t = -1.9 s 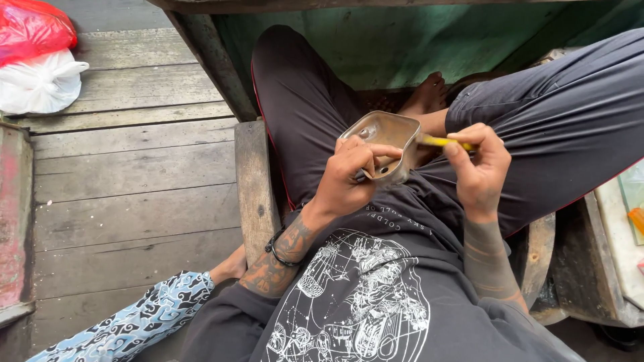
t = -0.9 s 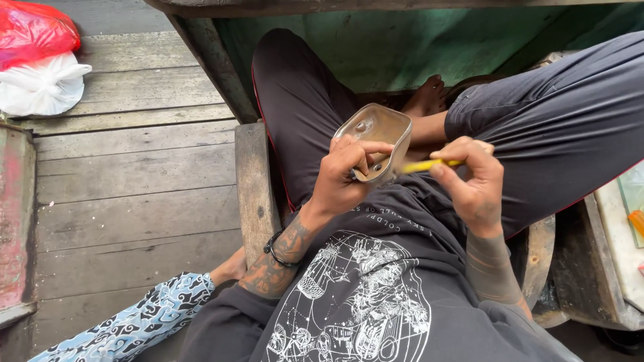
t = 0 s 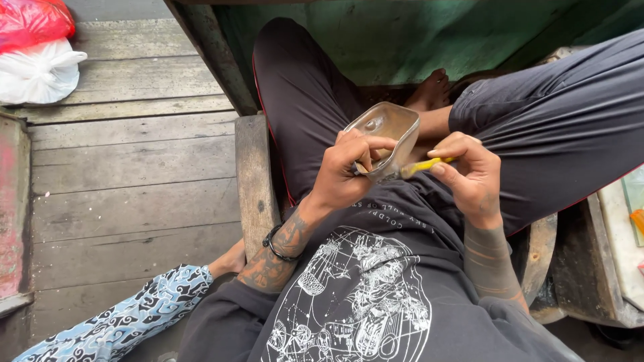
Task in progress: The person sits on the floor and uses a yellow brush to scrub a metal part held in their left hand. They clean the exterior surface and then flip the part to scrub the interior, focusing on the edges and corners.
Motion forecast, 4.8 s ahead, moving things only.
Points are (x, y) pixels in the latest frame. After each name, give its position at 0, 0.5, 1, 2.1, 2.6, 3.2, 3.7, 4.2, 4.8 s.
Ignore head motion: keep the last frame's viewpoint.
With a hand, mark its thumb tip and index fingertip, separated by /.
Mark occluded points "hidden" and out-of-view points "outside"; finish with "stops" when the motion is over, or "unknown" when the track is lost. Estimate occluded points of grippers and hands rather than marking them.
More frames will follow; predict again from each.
yellow brush: (428, 164) (444, 137) (427, 170) (444, 146) (429, 167) (447, 147) (436, 158) stops
left hand: (385, 165)/(368, 176) (377, 166)/(370, 174) (387, 172)/(372, 182) (388, 167)/(368, 179) (394, 168)/(367, 180) (390, 168)/(370, 179) (384, 170)/(372, 181) (376, 164)/(369, 175) (374, 154)/(369, 172)
right hand: (428, 163)/(431, 155) (451, 138)/(455, 136) (430, 171)/(435, 158) (449, 147)/(451, 140) (432, 171)/(437, 156) (451, 147)/(455, 139) (438, 159)/(442, 149) (436, 157)/(441, 150) (433, 156)/(431, 154)

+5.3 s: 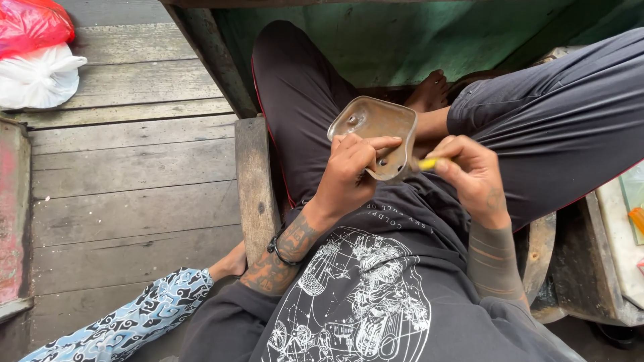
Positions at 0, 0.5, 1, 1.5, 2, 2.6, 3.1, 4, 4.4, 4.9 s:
metal cover with holes: (374, 137) (375, 137) (376, 139) (378, 137) (375, 137) (391, 147) (374, 135) (377, 149) (372, 149) (378, 154)
yellow brush: (433, 163) (432, 150) (437, 140) (429, 165) (430, 151) (442, 146) (418, 150) (439, 140) (440, 144) (443, 145)
left hand: (369, 159)/(370, 175) (373, 159)/(371, 176) (378, 159)/(371, 176) (375, 160)/(368, 178) (373, 162)/(365, 174) (392, 178)/(384, 166) (382, 169)/(367, 145) (382, 188)/(374, 156) (375, 193)/(366, 153) (376, 198)/(371, 161)
right hand: (434, 159)/(431, 158) (436, 151)/(435, 148) (441, 140)/(442, 138) (428, 164)/(427, 159) (433, 151)/(434, 148) (442, 143)/(445, 141) (418, 152)/(425, 143) (444, 140)/(440, 143) (442, 142)/(440, 143) (445, 143)/(447, 141)

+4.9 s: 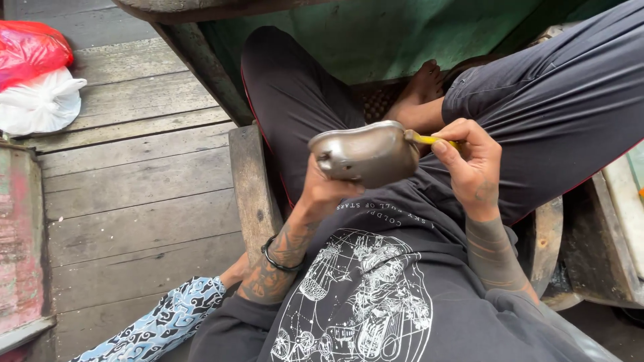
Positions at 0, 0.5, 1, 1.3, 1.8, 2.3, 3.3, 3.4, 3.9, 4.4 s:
metal cover with holes: (366, 155) (361, 152) (361, 142) (366, 145) (369, 151) (372, 157) (380, 161) (379, 164) stops
yellow brush: (432, 141) (429, 135) (431, 134) (420, 146) (430, 132) (433, 140) (438, 139) (439, 141) (437, 148) (437, 141)
left hand: (368, 200)/(360, 163) (356, 193)/(354, 152) (354, 172)/(353, 163) (357, 173)/(356, 168) (359, 177)/(351, 174) (362, 183)/(352, 183) (366, 187)/(358, 185) (368, 188)/(359, 187) (363, 190)/(349, 188) (359, 187)/(345, 188)
right hand: (434, 139)/(436, 137) (433, 133)/(433, 133) (431, 136)/(439, 134) (419, 146)/(424, 142) (434, 132)/(434, 128) (437, 138)/(437, 133) (441, 137)/(438, 132) (441, 142)/(437, 135) (441, 149)/(440, 137) (440, 140)/(441, 132)

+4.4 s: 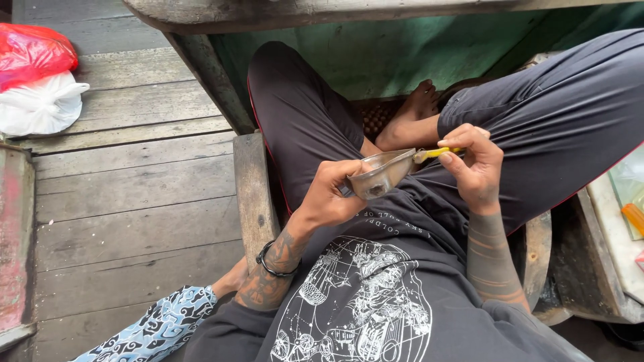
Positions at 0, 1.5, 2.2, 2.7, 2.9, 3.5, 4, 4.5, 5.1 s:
metal cover with holes: (380, 174) (351, 150) (377, 172) (379, 169) (378, 168) (364, 160) stops
yellow brush: (437, 153) (424, 153) (428, 162) (428, 155) (428, 150) (426, 149) (428, 147) (418, 159) (418, 159)
left hand: (362, 194)/(349, 194) (345, 179)/(342, 143) (377, 190)/(352, 194) (382, 188)/(356, 194) (379, 187)/(354, 194) (381, 178)/(357, 190) stops
right hand: (439, 152)/(440, 145) (429, 152)/(429, 151) (430, 164)/(438, 158) (431, 156)/(438, 151) (429, 150)/(435, 148) (428, 149)/(431, 149) (433, 149)/(433, 148) (425, 158)/(425, 157) (424, 158)/(425, 159)

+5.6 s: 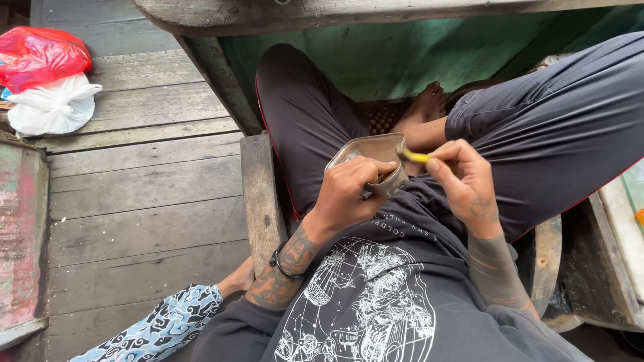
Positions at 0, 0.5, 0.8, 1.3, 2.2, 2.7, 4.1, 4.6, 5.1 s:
yellow brush: (423, 159) (425, 153) (424, 154) (426, 162) (422, 173) (425, 158) (430, 158) (422, 156) (415, 157)
left hand: (388, 181)/(369, 191) (385, 178)/(367, 192) (384, 180)/(365, 193) (387, 180)/(364, 191) (376, 177)/(365, 189) (379, 173)/(365, 185) (390, 185)/(374, 184) (383, 174)/(375, 151) (345, 148)/(353, 134)
right hand: (433, 160)/(433, 161) (435, 153)/(435, 154) (432, 154)/(431, 157) (430, 164)/(434, 160) (423, 171)/(426, 169) (432, 159)/(436, 157) (430, 159)/(434, 155) (424, 158)/(430, 151) (418, 159)/(426, 152)

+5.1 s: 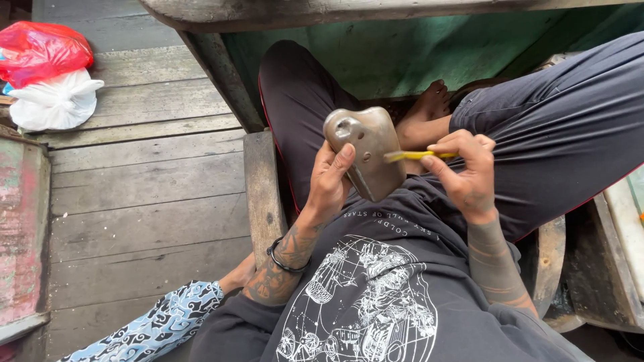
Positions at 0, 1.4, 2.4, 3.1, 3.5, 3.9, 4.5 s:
metal cover with holes: (365, 152) (339, 136) (360, 147) (353, 141) (339, 136) (363, 147) (379, 163)
yellow brush: (419, 155) (415, 158) (399, 170) (410, 158) (404, 160) (406, 161) (420, 156)
left hand: (348, 145)/(356, 131) (282, 123)/(300, 108) (329, 136)/(339, 124) (333, 150)/(338, 136) (317, 147)/(322, 131) (356, 158)/(356, 143) (364, 150)/(382, 152)
right hand: (421, 157)/(429, 150) (420, 159)/(435, 154) (403, 170)/(415, 164) (413, 161)/(422, 158) (409, 167)/(413, 168) (411, 165)/(414, 167) (428, 157)/(432, 146)

